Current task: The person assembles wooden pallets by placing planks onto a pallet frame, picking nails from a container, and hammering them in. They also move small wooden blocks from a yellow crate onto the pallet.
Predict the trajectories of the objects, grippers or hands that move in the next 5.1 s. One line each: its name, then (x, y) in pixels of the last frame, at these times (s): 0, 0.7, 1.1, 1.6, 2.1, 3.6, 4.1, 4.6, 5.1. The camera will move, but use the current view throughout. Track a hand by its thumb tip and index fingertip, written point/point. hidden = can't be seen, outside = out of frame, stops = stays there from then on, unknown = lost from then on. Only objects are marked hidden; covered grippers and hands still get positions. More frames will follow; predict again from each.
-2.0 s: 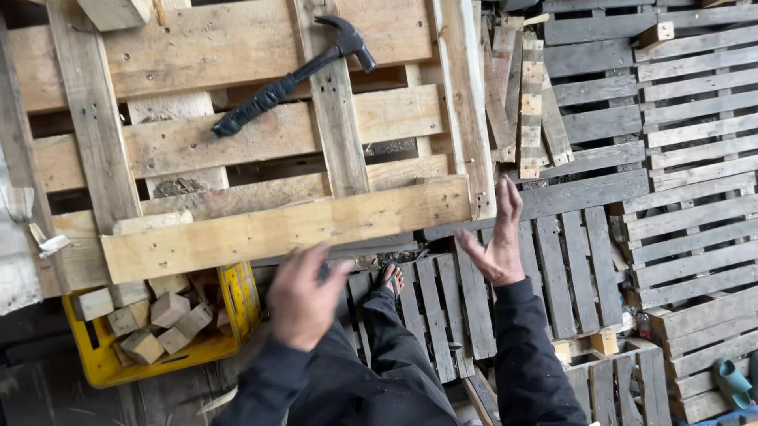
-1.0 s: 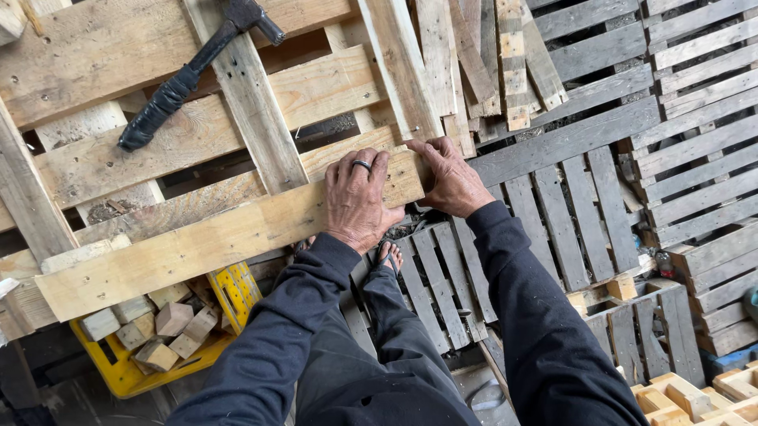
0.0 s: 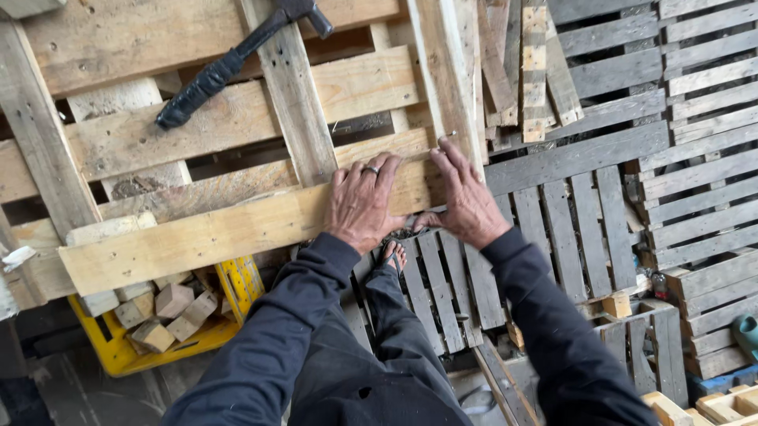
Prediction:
pale yellow wooden plank: (255, 225) (251, 213) (271, 191) (261, 198) (278, 198) (282, 199) (295, 200) (312, 208) (315, 208)
left hand: (410, 224)/(392, 157) (415, 206)/(399, 136) (367, 210)/(325, 159) (158, 257)/(87, 209) (148, 260)/(120, 199) (371, 244)/(370, 220) (300, 239)/(271, 182) (312, 239)/(300, 178) (311, 245)/(301, 183)
right hand: (418, 220)/(439, 148) (428, 202)/(437, 134) (437, 183)/(438, 108) (453, 179)/(443, 111) (456, 180)/(455, 114) (376, 239)/(366, 200) (344, 257)/(352, 215) (314, 225)/(325, 167) (321, 217)/(325, 167)

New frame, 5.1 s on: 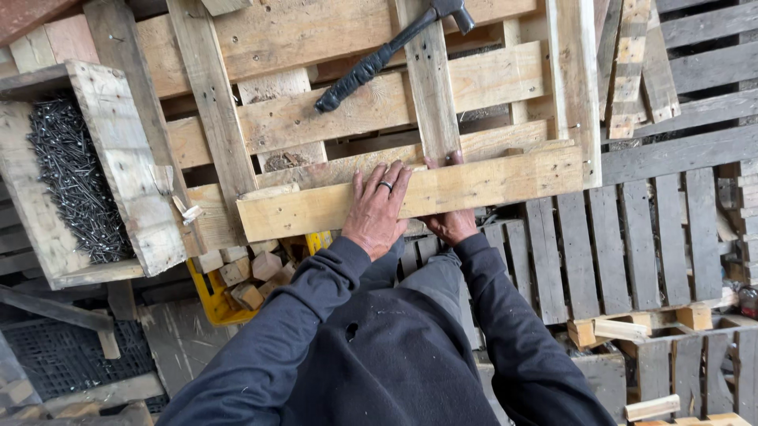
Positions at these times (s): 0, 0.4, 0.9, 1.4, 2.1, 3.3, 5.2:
handful of nails: hidden hidden hidden hidden hidden (74, 235) (254, 199)
left hand: (407, 227)/(406, 169) (408, 224)/(407, 166) (375, 224)/(376, 216) (141, 214)/(133, 209) (142, 207)/(129, 213) (3, 222)/(47, 231) (250, 195)/(255, 179)
right hand: (415, 202)/(427, 155) (416, 202)/(429, 152) (409, 281)/(401, 264) (174, 219)/(150, 215) (143, 190)/(132, 182) (304, 213)/(307, 207) outside/(158, 424)

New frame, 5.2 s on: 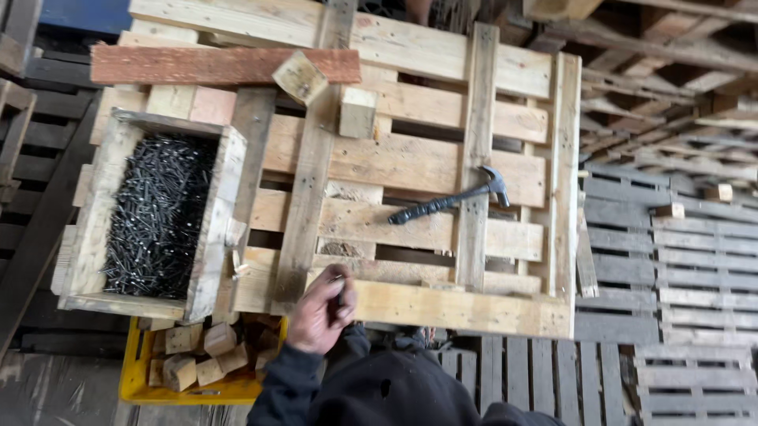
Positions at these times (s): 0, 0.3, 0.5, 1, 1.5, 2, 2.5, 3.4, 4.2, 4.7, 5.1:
claw hammer with black grip: (452, 201) (452, 201) (452, 201) (441, 205) (454, 229) (532, 380) outside (523, 424) (550, 420) outside outside
handful of nails: (338, 288) (426, 297) (447, 284) hidden hidden hidden hidden (532, 341) hidden hidden hidden
left hand: (337, 284)/(344, 272) (433, 285)/(440, 281) (458, 283)/(459, 287) (454, 298)/(446, 298) (446, 304)/(440, 299) (457, 308)/(452, 305) (461, 302)/(457, 301) (538, 345)/(541, 340) (550, 353)/(552, 348) (537, 332)/(552, 321) (528, 300)/(531, 291)

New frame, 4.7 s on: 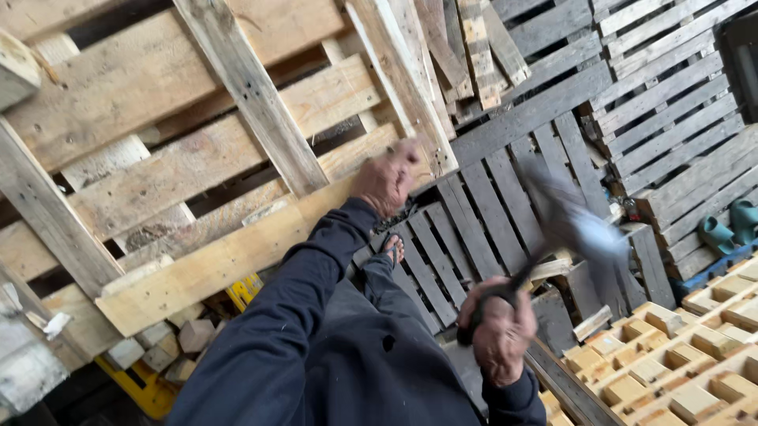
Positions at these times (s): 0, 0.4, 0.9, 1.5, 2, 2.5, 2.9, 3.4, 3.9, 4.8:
claw hammer with black grip: (531, 270) (573, 256) (681, 345) (676, 360) (487, 236) (431, 228) (428, 232) (407, 276) (371, 281) (383, 277)
handful of nails: hidden hidden (373, 136) (376, 133) (371, 130) (348, 147) (374, 178) (360, 171) (367, 194) (365, 184)
left hand: (404, 166)/(417, 143) (376, 136)/(377, 123) (371, 134)/(370, 118) (377, 132)/(373, 115) (376, 122)/(376, 126) (327, 125)/(345, 122) (359, 151)/(369, 161) (377, 171)/(377, 168) (383, 192)/(387, 183) (379, 181)/(383, 174)
right hand: (492, 299)/(478, 286) (521, 277)/(502, 288) (619, 294)/(591, 295) (609, 287)/(575, 286) (466, 256)/(457, 259) (432, 250)/(432, 263) (427, 245)/(421, 260) (408, 277)/(387, 285) (375, 275)/(356, 284) (387, 267)/(370, 277)

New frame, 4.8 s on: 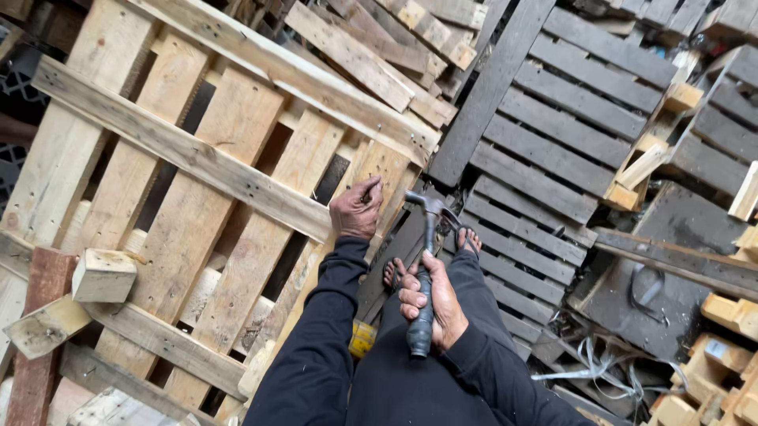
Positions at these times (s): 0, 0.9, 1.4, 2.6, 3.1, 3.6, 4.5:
claw hammer with black grip: (426, 263) (440, 217) (440, 210) (466, 177) (581, 125) (663, 94) (558, 70)
handful of nails: (367, 195) (371, 214) hidden hidden (314, 171) stops
left hand: (377, 185)/(376, 177) (355, 188)/(369, 190) (372, 186)/(376, 188) (369, 143)/(366, 137) (321, 155)/(316, 150) (323, 158)/(312, 149) (314, 152)/(306, 148)
right hand: (425, 252)/(415, 269) (442, 248)/(445, 244) (440, 238)/(447, 238) (461, 210)/(460, 216) (534, 165)/(503, 173) (696, 58)/(603, 63) (530, 145)/(504, 135)

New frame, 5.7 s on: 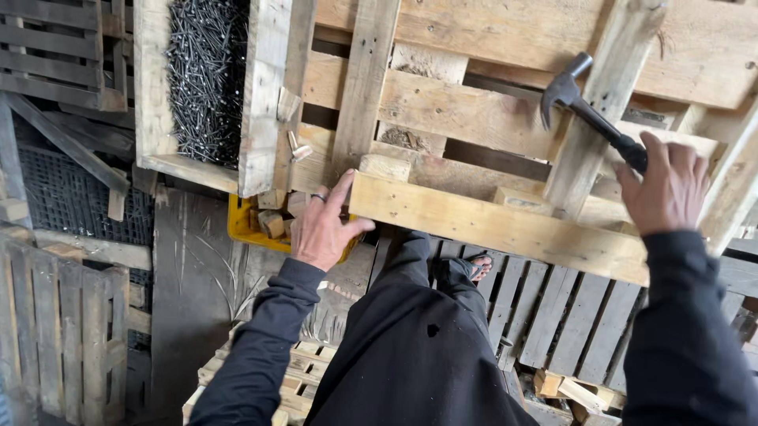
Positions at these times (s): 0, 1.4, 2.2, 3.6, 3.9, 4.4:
claw hammer with black grip: (606, 128) (661, 212) stops
small wooden spacer block: (521, 200) (524, 208) (529, 214) (522, 208) (525, 214) (523, 216)
left hand: (371, 224)/(351, 172) (494, 256)/(505, 206) (495, 256)/(509, 210) (490, 256)/(508, 209) (493, 257)/(511, 213) (488, 259)/(502, 213)
right hand: (609, 171)/(637, 151) (505, 239)/(536, 196) (507, 245)/(536, 202) (493, 241)/(533, 200) (502, 247)/(537, 207) (507, 245)/(542, 206)

